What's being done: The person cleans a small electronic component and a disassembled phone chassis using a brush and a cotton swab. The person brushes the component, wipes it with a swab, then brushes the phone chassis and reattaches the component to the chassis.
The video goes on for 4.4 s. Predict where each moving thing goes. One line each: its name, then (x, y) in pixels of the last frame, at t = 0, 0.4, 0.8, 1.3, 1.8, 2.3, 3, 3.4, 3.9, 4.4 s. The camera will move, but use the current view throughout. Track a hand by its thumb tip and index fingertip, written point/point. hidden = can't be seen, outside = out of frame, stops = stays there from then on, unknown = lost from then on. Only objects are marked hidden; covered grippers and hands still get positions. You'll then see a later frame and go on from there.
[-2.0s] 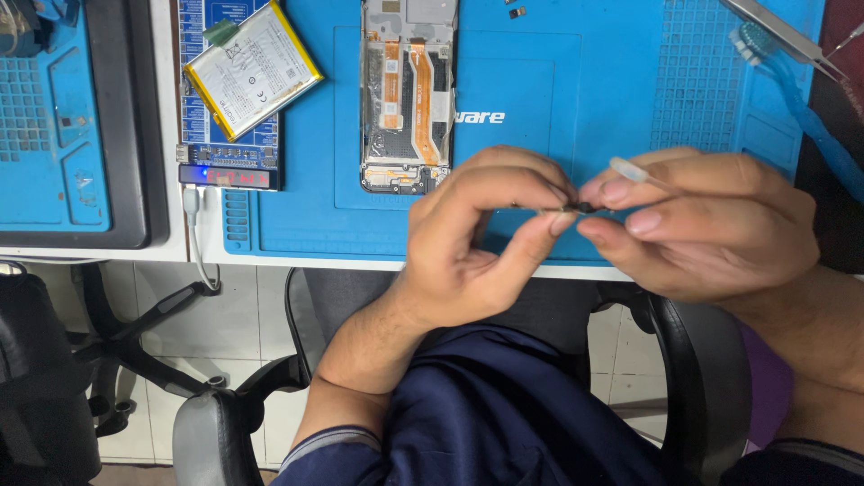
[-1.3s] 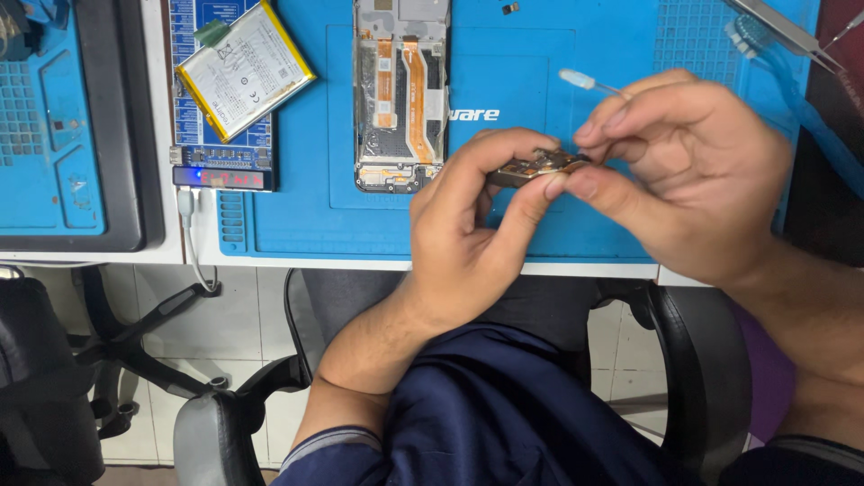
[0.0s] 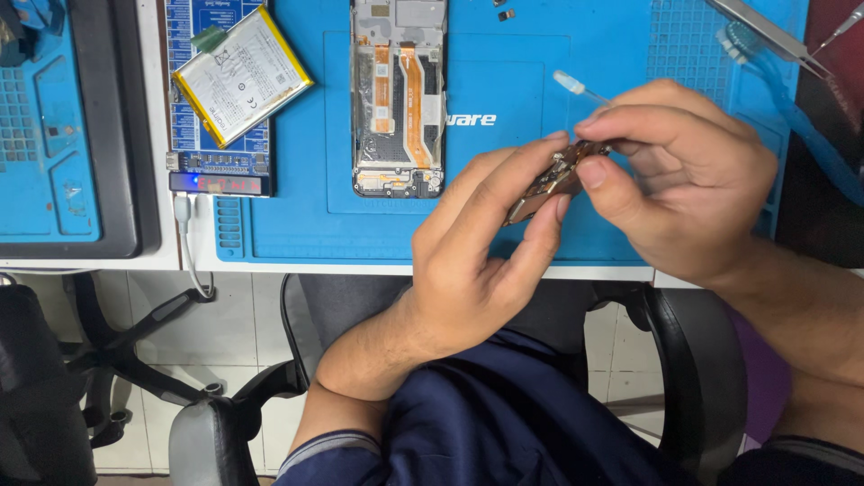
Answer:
phone motherboard with copper shielding: (553, 181) (554, 178) (551, 165) (550, 152) (419, 124) (518, 175) (534, 171) (513, 161) (533, 167) (517, 157)
white-tipped cleaning swab: (602, 100) (601, 96) (605, 84) (604, 79) (591, 27) (611, 56) (600, 98) (586, 99) (574, 104) (573, 105)
tiny black square cap: hidden hidden (556, 104) (556, 104) (556, 104) (572, 123) (567, 155) (551, 163) (564, 165) (553, 158)
left hand: (561, 198)/(553, 136) (555, 193)/(551, 137) (554, 186)/(548, 135) (553, 182)/(543, 135) (414, 130)/(386, 85) (521, 187)/(520, 150) (544, 180)/(545, 161) (539, 172)/(534, 149) (543, 181)/(538, 153) (535, 167)/(529, 149)
right hand: (581, 159)/(590, 124) (580, 154)/(590, 122) (583, 146)/(592, 106) (567, 147)/(584, 89) (590, 89)/(582, 59) (584, 124)/(590, 92) (576, 147)/(580, 121) (573, 171)/(576, 127) (593, 165)/(580, 129) (575, 170)/(563, 130)

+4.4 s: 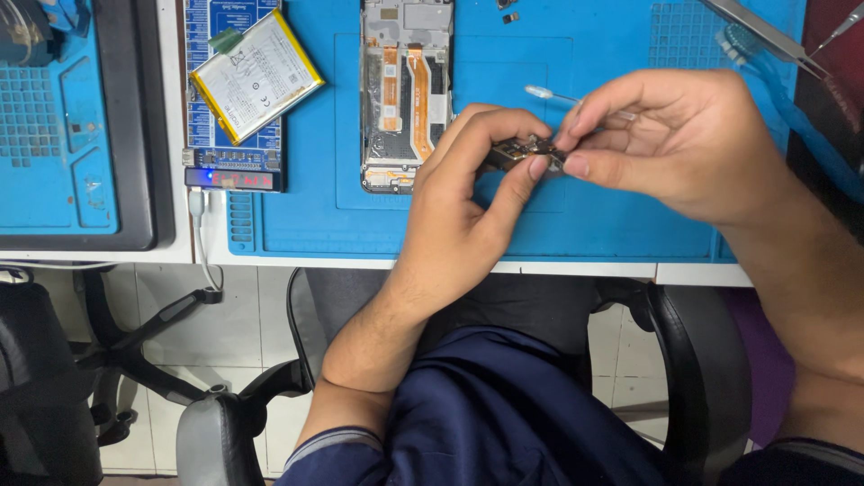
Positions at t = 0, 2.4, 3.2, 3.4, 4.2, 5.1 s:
phone motherboard with copper shielding: (524, 155) (598, 28) stops
white-tipped cleaning swab: (578, 103) hidden (661, 12) (762, 30) (673, 83) (669, 85)
larger camera module: (506, 3) hidden (609, 81) (610, 74) (624, 96) (622, 96)

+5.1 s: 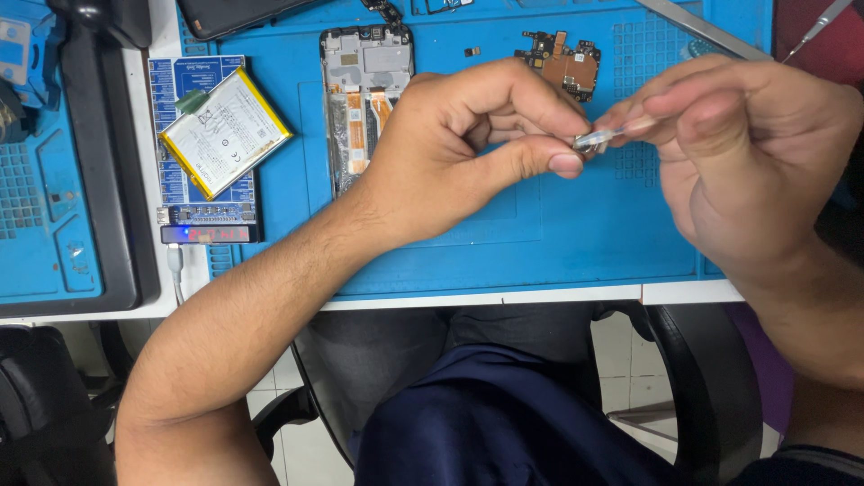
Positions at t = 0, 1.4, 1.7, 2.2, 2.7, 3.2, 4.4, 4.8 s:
phone motherboard with copper shielding: (560, 65) (560, 65) (560, 65) (561, 71) (571, 96) (601, 99) (612, 111) (623, 112)
white-tipped cleaning swab: (635, 127) (629, 126) (707, 70) (614, 23) (601, 27) (629, 31) (600, 58) (608, 64)
larger camera module: (585, 143) (579, 138) (565, 102) (518, 61) (530, 78) (552, 100) (566, 112) (575, 114)
left hand: (564, 160)/(560, 142) (571, 155)/(558, 136) (554, 122)/(539, 101) (517, 73)/(506, 54) (531, 93)/(521, 68) (544, 119)/(530, 98) (554, 133)/(545, 110) (559, 134)/(545, 122)
right hand: (714, 112)/(659, 121) (699, 103)/(659, 110) (741, 89)/(692, 82) (557, 104)/(581, 14) (569, 107)/(572, 28) (587, 103)/(602, 31) (580, 109)/(597, 74) (590, 111)/(608, 75)

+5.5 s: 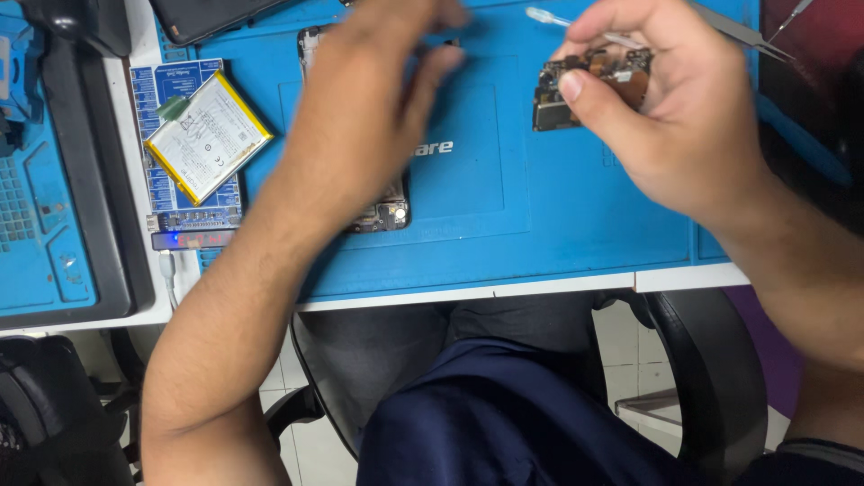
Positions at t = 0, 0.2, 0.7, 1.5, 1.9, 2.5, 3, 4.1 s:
phone motherboard with copper shielding: (593, 88) (569, 88) (549, 91) stops
white-tipped cleaning swab: (587, 28) (566, 35) (579, 29) (592, 37) (610, 49) (600, 121) (601, 121) (591, 118)
small camera module with connector: (454, 43) (454, 43) (484, 66) (547, 112) (533, 109) (542, 135) (541, 134) (538, 117)
left hand: (456, 75)/(452, 35) (427, 68)/(423, 25) (468, 56)/(465, 48) (545, 127)/(537, 110) (525, 120)/(528, 99) (535, 141)/(532, 127) (536, 139)/(536, 126) (530, 123)/(525, 111)
right hand: (568, 84)/(576, 41) (547, 89)/(549, 45) (545, 86)/(549, 30) (570, 103)/(589, 42) (660, 90)/(622, 67) (655, 139)/(626, 107) (628, 134)/(625, 111) (590, 102)/(596, 122)

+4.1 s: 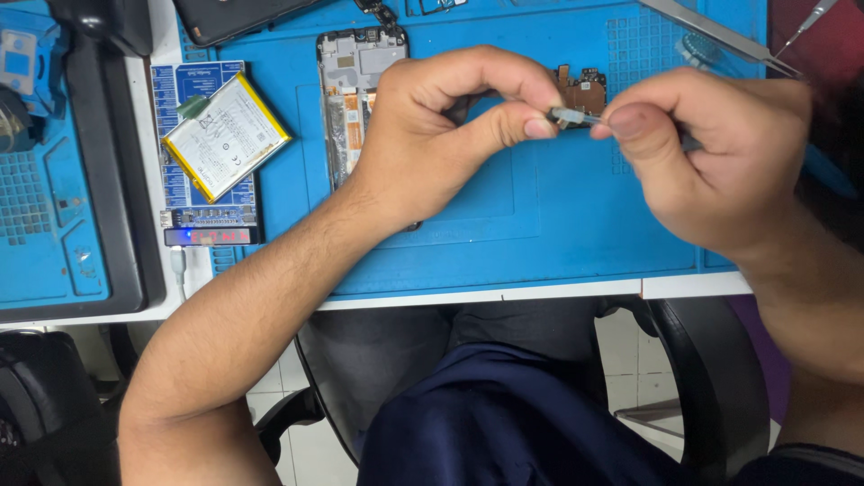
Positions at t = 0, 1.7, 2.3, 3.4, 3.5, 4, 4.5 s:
phone motherboard with copper shielding: (576, 93) (576, 93) (576, 93) (605, 96) (604, 105) (607, 115) (608, 121)
small camera module with connector: (558, 119) (545, 55) (546, 95) (538, 107) (542, 115) (550, 130) (549, 129)
left hand: (547, 126)/(541, 114) (523, 77)/(522, 53) (535, 113)/(532, 80) (528, 124)/(527, 101) (528, 126)/(527, 107) (534, 143)/(530, 127) (537, 144)/(527, 79)
right hand: (607, 107)/(611, 127) outside (559, 100)/(544, 96) (570, 118)/(563, 72) (568, 125)/(562, 82) (565, 132)/(565, 104) (564, 130)/(566, 53)

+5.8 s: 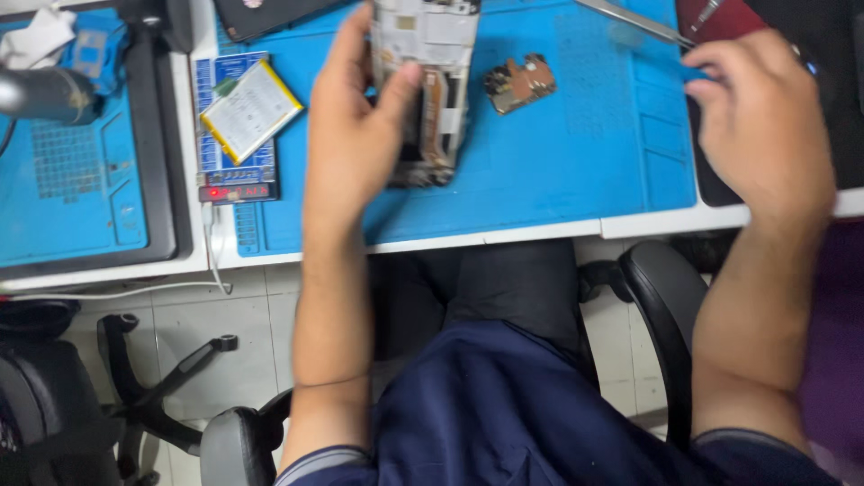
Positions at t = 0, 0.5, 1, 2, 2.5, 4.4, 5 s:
disassembled phone chassis: (421, 78) (477, 108) (514, 133) (507, 140) (485, 128) (517, 147) (523, 154)
blue toothbrush: (702, 65) (678, 22) (589, 91) (566, 128) (608, 135) (692, 148) (665, 83)
left hand: (418, 62)/outside (488, 129)/(465, 29) (510, 167)/(496, 64) (485, 194)/(501, 61) (482, 182)/(465, 48) (493, 206)/(518, 68) (504, 212)/(525, 92)
right hand: (701, 84)/(696, 66) (754, 48)/(722, 37) (652, 73)/(628, 74) (621, 103)/(584, 110) (682, 109)/(650, 104) (747, 135)/(728, 123) (721, 128)/(703, 114)

